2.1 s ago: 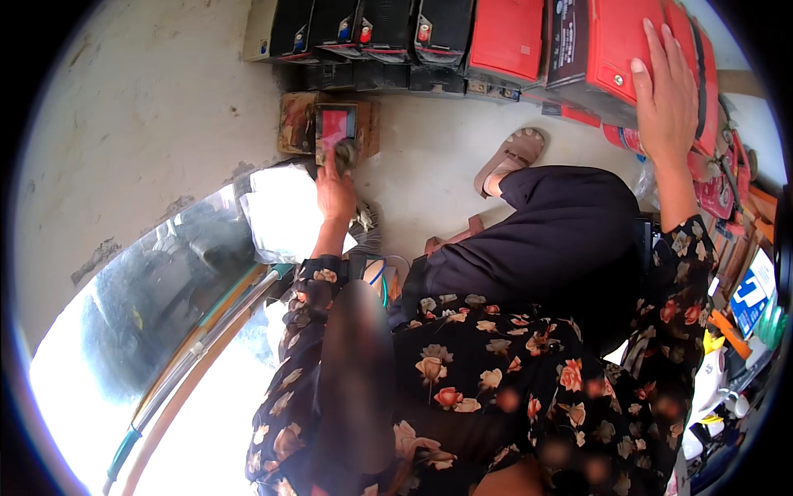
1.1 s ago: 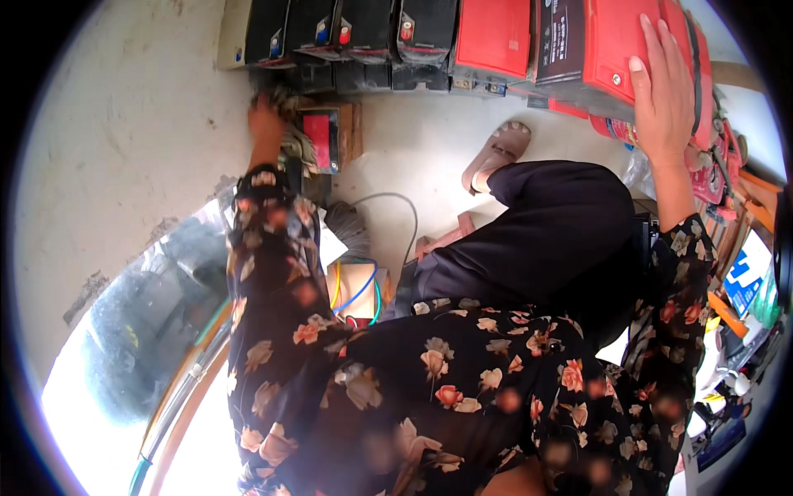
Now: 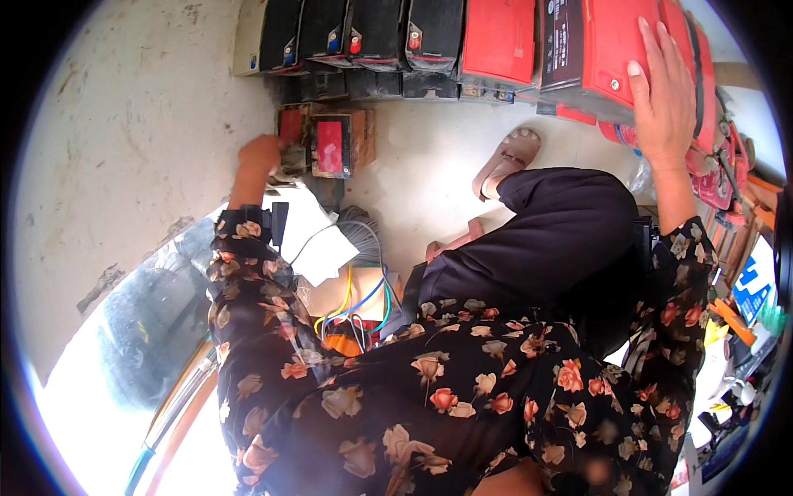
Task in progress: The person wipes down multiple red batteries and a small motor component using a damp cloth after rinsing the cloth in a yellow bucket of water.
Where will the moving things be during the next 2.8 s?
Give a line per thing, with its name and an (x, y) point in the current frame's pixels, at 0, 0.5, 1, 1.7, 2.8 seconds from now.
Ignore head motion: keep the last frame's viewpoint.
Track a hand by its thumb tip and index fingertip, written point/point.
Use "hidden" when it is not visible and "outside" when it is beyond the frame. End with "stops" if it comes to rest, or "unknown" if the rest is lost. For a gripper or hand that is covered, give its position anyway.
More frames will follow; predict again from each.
olive green cloth: (289, 161) (284, 173) (347, 156) (400, 171) (711, 225)
left hand: (272, 152)/(285, 137) (277, 150)/(283, 141) (349, 176)/(338, 152) (386, 175)/(386, 154) (733, 258)/(732, 225)

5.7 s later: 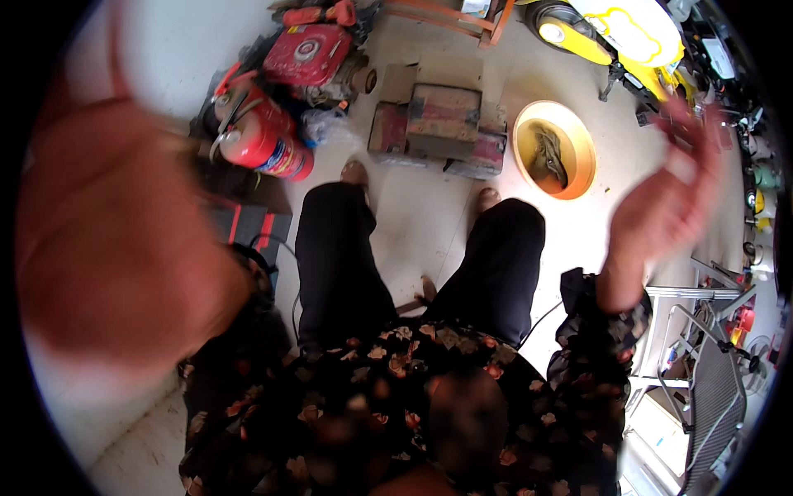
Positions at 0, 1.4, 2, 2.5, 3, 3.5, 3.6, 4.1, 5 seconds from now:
olive green cloth: (548, 156) (548, 156) (584, 165) (601, 150) (580, 163) (579, 152) (574, 154) (566, 177) (577, 170)
yellow plastic basin: (554, 150) (536, 207) (529, 216) stops
left hand: (112, 88)/(147, 1) (453, 208)/(461, 195) (459, 206)/(465, 202) (492, 217)/(499, 211) (509, 216)/(509, 212) (503, 216)/(517, 198) (497, 221)/(516, 201) (526, 239)/(530, 235) (501, 217)/(506, 212)
right hand: (660, 158)/(686, 118) (511, 256)/(510, 259) (500, 239)/(517, 219) (533, 232)/(530, 221) (555, 235)/(551, 226) (533, 239)/(526, 237) (526, 236)/(518, 233) (539, 226)/(528, 218) (526, 233)/(513, 227)

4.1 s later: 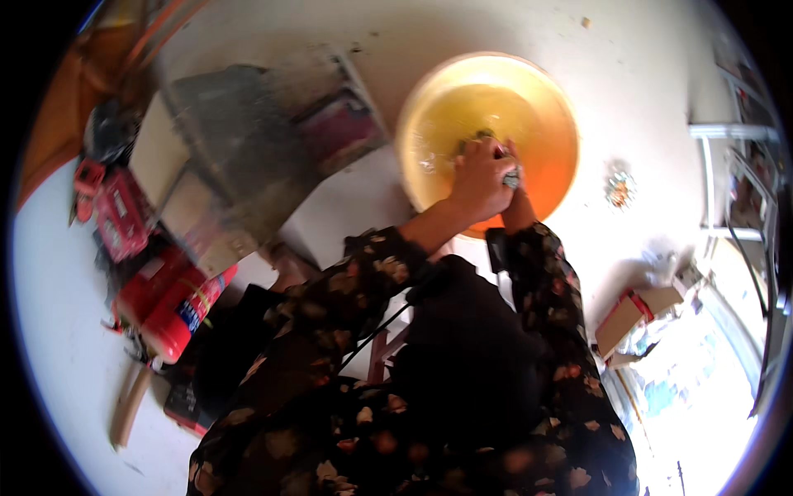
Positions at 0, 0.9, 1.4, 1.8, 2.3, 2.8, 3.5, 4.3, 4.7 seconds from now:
olive green cloth: (498, 161) (486, 150) (507, 142) (488, 151) (489, 165) (513, 172) (509, 160) (490, 145) (497, 149)
left hand: (506, 184)/(508, 170) (456, 149)/(459, 136) (529, 171)/(526, 149) (490, 114)/(479, 122) (478, 163)/(484, 154) (520, 161)/(516, 156) (486, 145)/(482, 141) (471, 164)/(477, 116) (486, 179)/(500, 168)
right hand: (518, 140)/(493, 140) (507, 149)/(485, 145) (523, 144)/(497, 136) (510, 132)/(492, 126) (510, 153)/(488, 147) (510, 142)/(490, 134) (551, 165)/(543, 167) (534, 152)/(548, 153) (523, 147)/(500, 143)

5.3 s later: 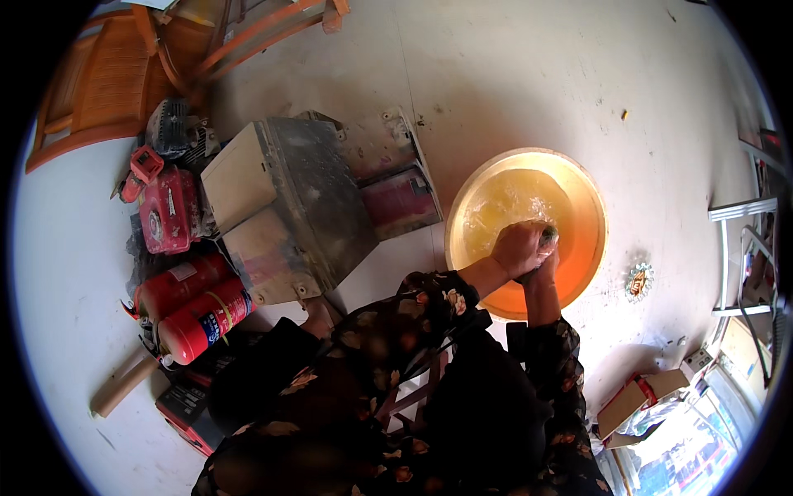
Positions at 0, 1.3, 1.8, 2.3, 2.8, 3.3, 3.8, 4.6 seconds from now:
olive green cloth: (545, 236) (540, 248) (543, 247) (539, 263) (517, 249) (465, 220) (180, 345) (186, 312)
left hand: (552, 246)/(546, 236) (545, 216)/(539, 216) (566, 219)/(557, 205) (568, 239)/(571, 240) (554, 223)/(555, 218) (476, 226)/(463, 167) (169, 357)/(190, 296) (161, 320)/(173, 286)
right hand: (558, 234)/(539, 223) (563, 233)/(536, 218) (552, 240)/(530, 235) (534, 243)/(524, 246) (512, 230)/(514, 233) (481, 251)/(487, 197) (123, 341)/(130, 295) (186, 319)/(208, 299)

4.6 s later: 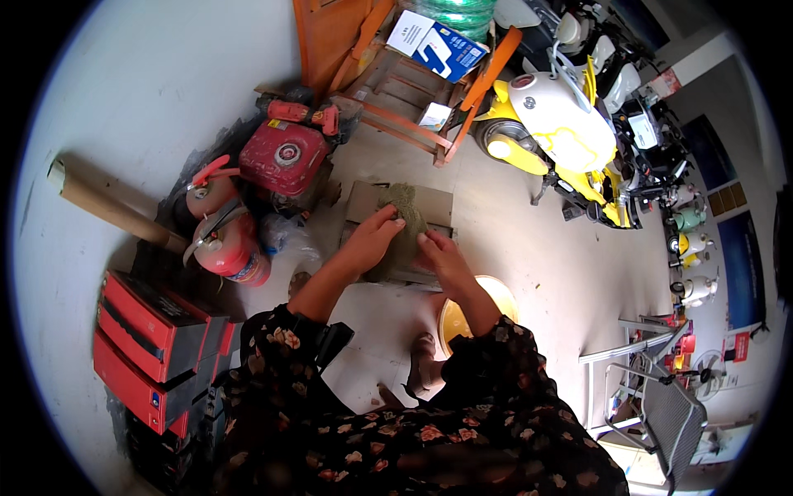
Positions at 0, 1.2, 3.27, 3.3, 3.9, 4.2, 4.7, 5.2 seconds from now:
olive green cloth: (401, 229) (412, 247) (418, 273) (422, 271) (437, 204) (404, 197) (429, 206) (443, 215)
left hand: (395, 218)/(397, 212) (396, 215)/(399, 206) (375, 208)/(382, 194) (373, 207)/(380, 193) (369, 200)/(375, 185) (370, 193)/(376, 179) (362, 194)/(367, 180) (373, 195)/(380, 184)
right hand: (425, 232)/(412, 236) (452, 239)/(443, 239) (419, 275)/(426, 261) (426, 269)/(433, 259) (410, 204)/(424, 189) (387, 206)/(389, 192) (417, 207)/(422, 191) (443, 222)/(438, 203)

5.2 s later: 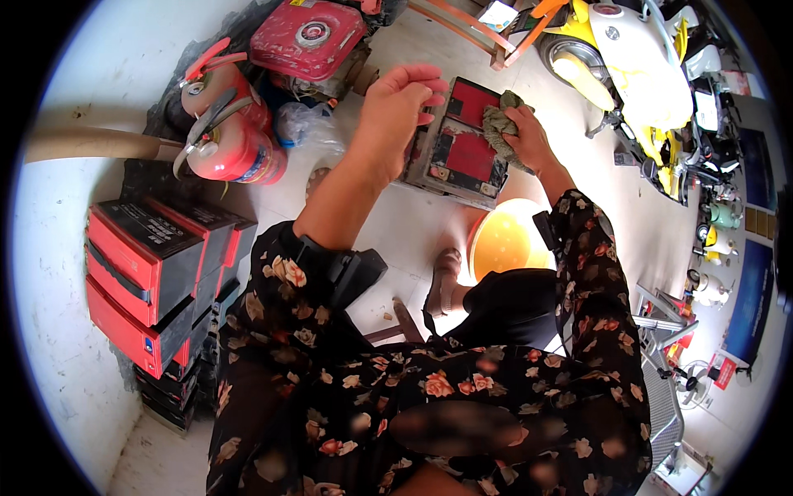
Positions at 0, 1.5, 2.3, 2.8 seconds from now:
olive green cloth: (503, 126) (548, 169) (497, 141) (461, 121)
left hand: (427, 87)/(437, 74) (460, 124)/(476, 103) (462, 203)/(470, 177) (453, 216)/(459, 189)
right hand: (500, 134)/(499, 111) (551, 152)/(552, 145) (499, 140)/(501, 121) (440, 128)/(449, 105)

